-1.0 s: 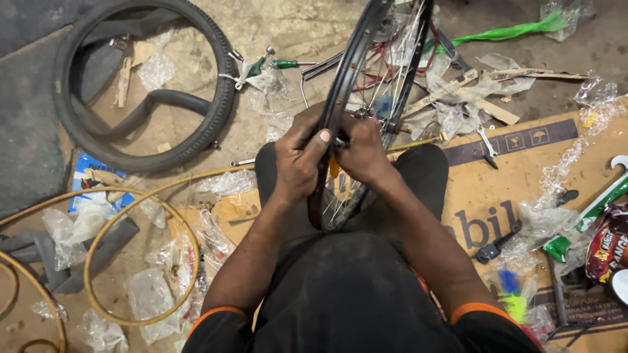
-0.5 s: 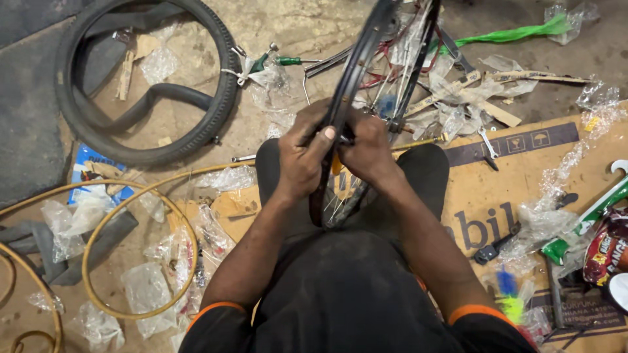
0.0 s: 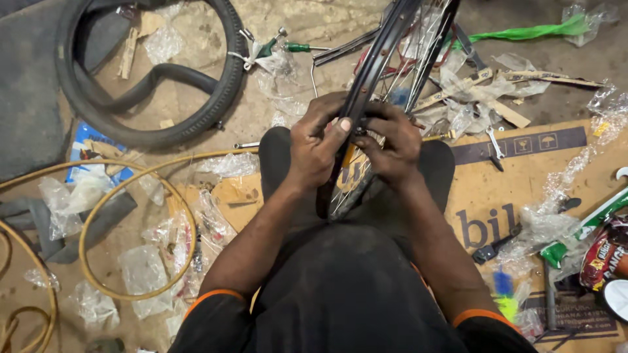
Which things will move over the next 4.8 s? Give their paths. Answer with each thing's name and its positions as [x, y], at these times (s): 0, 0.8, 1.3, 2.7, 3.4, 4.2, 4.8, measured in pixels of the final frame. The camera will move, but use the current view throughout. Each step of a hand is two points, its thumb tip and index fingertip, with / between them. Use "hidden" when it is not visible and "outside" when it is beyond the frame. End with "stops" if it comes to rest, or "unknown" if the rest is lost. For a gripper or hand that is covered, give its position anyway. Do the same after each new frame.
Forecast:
black spoked bicycle wheel: [386, 88] [392, 88] [385, 91] [391, 92] [395, 92] [389, 100] [388, 92]
small metal spoke key: [360, 129] [380, 94] hidden [365, 117] [366, 119] [367, 122] [365, 125]
left hand: [345, 123]/[348, 104] [335, 119]/[345, 104] [350, 77]/[354, 54] [336, 98]/[340, 78] [348, 111]/[352, 88] [329, 100]/[334, 79] [337, 105]/[344, 83]
right hand: [351, 138]/[361, 125] [384, 108]/[392, 97] [357, 92]/[349, 79] [355, 130]/[362, 101] [356, 127]/[357, 99] [360, 134]/[347, 103] [362, 129]/[366, 119]

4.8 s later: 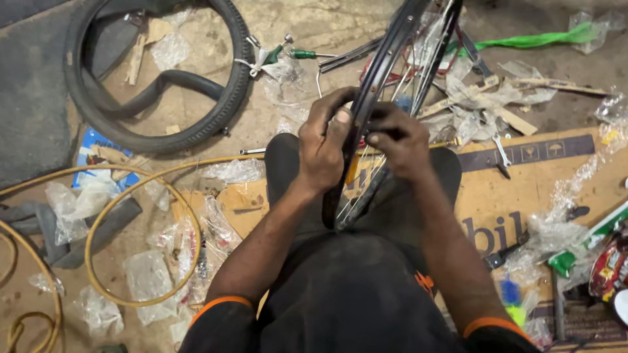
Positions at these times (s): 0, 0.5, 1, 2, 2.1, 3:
black spoked bicycle wheel: [392, 98] [401, 105] [398, 99] [401, 104] [400, 103] [406, 97]
small metal spoke key: [369, 130] hidden hidden hidden [385, 129] [362, 148]
left hand: [342, 111]/[348, 90] [358, 125]/[364, 101] [362, 125]/[366, 99] [365, 122]/[362, 96] [364, 120]/[360, 95] [364, 112]/[370, 102]
right hand: [366, 134]/[369, 125] [347, 135]/[348, 119] [359, 120]/[373, 122] [381, 139]/[365, 116] [364, 129]/[372, 108] [360, 145]/[367, 134]

